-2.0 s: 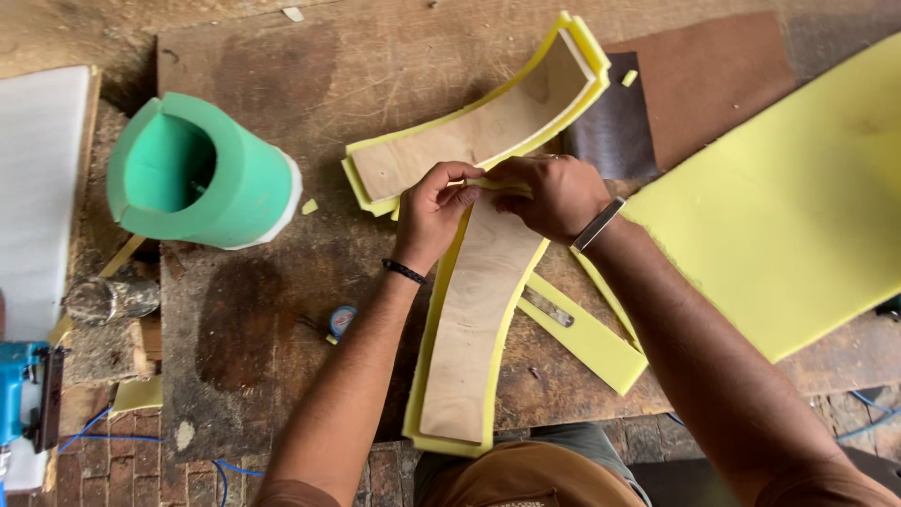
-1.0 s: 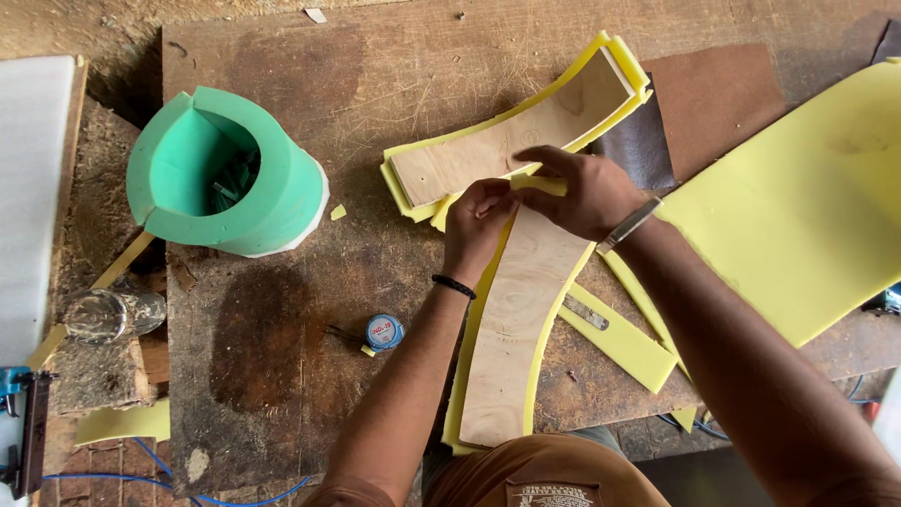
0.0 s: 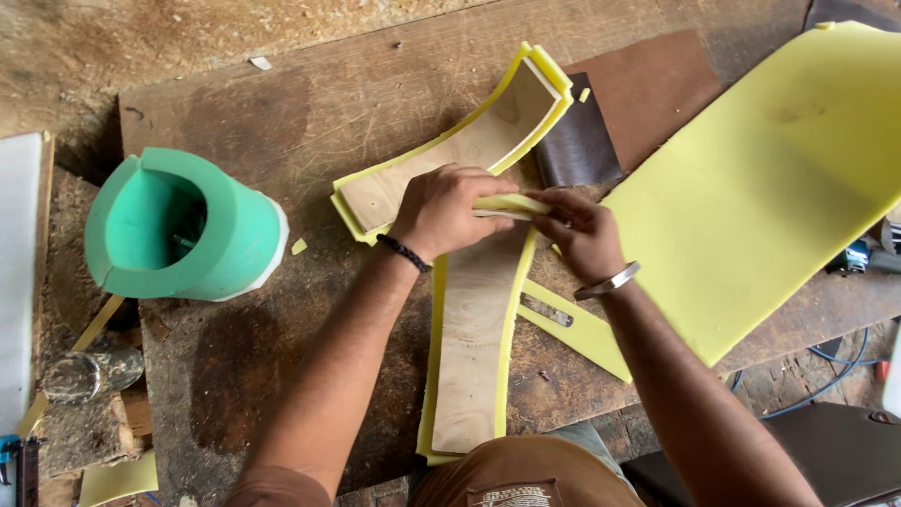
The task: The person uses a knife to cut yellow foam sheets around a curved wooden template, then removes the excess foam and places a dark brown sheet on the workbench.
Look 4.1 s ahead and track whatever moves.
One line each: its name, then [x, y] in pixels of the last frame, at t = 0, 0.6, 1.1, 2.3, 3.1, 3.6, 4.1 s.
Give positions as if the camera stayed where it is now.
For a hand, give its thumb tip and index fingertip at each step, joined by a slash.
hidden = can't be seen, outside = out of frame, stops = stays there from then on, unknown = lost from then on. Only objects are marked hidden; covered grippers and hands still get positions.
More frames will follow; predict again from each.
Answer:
curved plywood piece with yellow foam: [476, 321] [474, 328] [483, 320] [503, 313] [514, 325] [491, 335] [605, 271]
dark brown leather sheet: [626, 110] [626, 110] [626, 110] [626, 110] [626, 110] [626, 110] [810, 102]
large yellow foam sheet: [753, 183] [753, 183] [753, 183] [753, 183] [753, 183] [753, 183] [806, 213]
left hand: [515, 228]/[516, 188] [520, 217]/[514, 215] [520, 208]/[515, 195] [447, 284]/[455, 272] [433, 432]/[364, 453] [420, 462]/[401, 453] [488, 338]/[475, 333]
right hand: [539, 223]/[534, 196] [530, 200]/[527, 205] [538, 206]/[529, 197] [525, 290]/[538, 260] [646, 218]/[651, 203] [615, 129]/[614, 128] [861, 104]/[867, 103]

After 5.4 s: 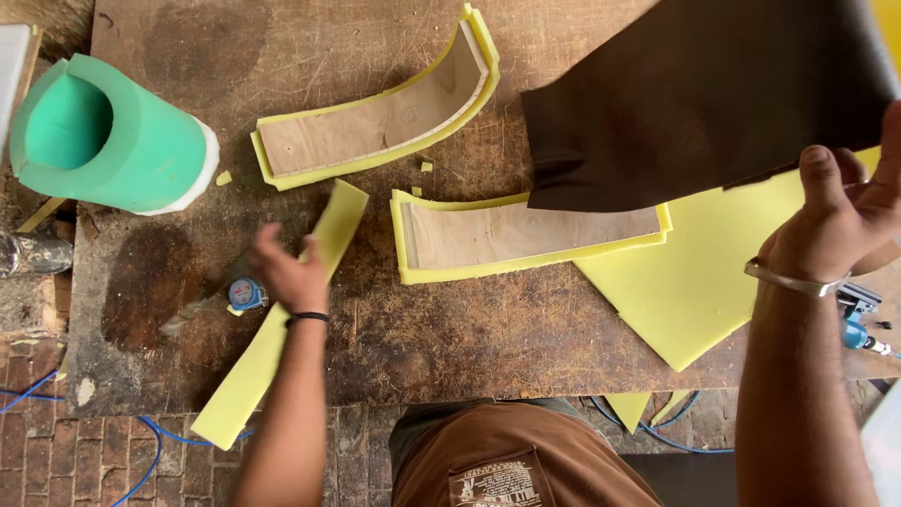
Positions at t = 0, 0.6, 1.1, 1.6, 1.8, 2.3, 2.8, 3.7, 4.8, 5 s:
curved plywood piece with yellow foam: [528, 237] [432, 198] [342, 202] [485, 260] [442, 236] [442, 239] [446, 296] hidden hidden hidden
dark brown leather sheet: [711, 106] [689, 171] [587, 216] [614, 123] [644, 105] [588, 149] [509, 177] [453, 303] [455, 302] [458, 297]
long yellow foam strip: [282, 321] [266, 300] stops
flat metal knife blade: [211, 300] [209, 272] stops
large yellow foam sheet: [711, 261] [700, 244] [610, 160] stops
left hand: [322, 238]/[287, 228] [351, 207]/[329, 151] [271, 247]/[279, 207] [580, 354]/[596, 315] [547, 346]/[549, 329] [430, 254]/[442, 212] [446, 340]/[448, 311] [320, 337]/[317, 324] [313, 315]/[310, 303] [317, 316]/[298, 293]
right hand: [801, 170]/[872, 133] [845, 188]/[875, 120] [601, 303]/[615, 293] [710, 154]/[694, 138] [800, 150]/[748, 105] [737, 222]/[690, 154] [661, 275]/[623, 207] [560, 408]/[576, 396] [592, 378]/[606, 365] [547, 433]/[548, 430]

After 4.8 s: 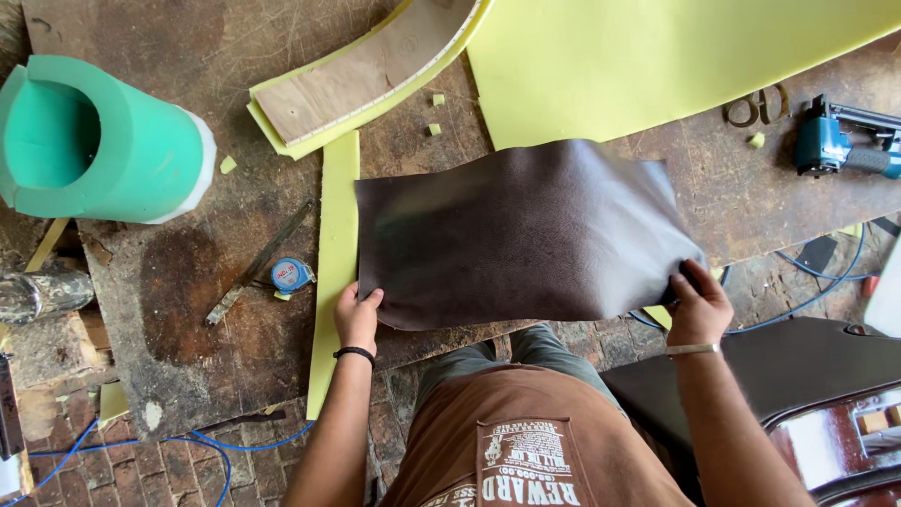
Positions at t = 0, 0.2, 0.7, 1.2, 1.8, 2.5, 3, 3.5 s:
curved plywood piece with yellow foam: hidden hidden hidden hidden hidden hidden [659, 210] [573, 216]
dark brown leather sheet: [521, 239] [525, 233] [529, 222] [512, 224] [517, 239] [731, 129] [560, 198] [502, 177]
left hand: [380, 289]/[371, 279] [386, 288]/[360, 270] [454, 239]/[424, 207] [452, 246]/[422, 209] [434, 240]/[395, 226] [574, 168]/[582, 186] [477, 177]/[524, 167] [419, 235]/[441, 208]
right hand: [678, 279]/[689, 263] [637, 345]/[636, 343] [592, 371]/[597, 390] [531, 243]/[541, 207] [635, 223]/[640, 214] outside/[837, 94] [615, 125]/[585, 146] [496, 251]/[483, 220]

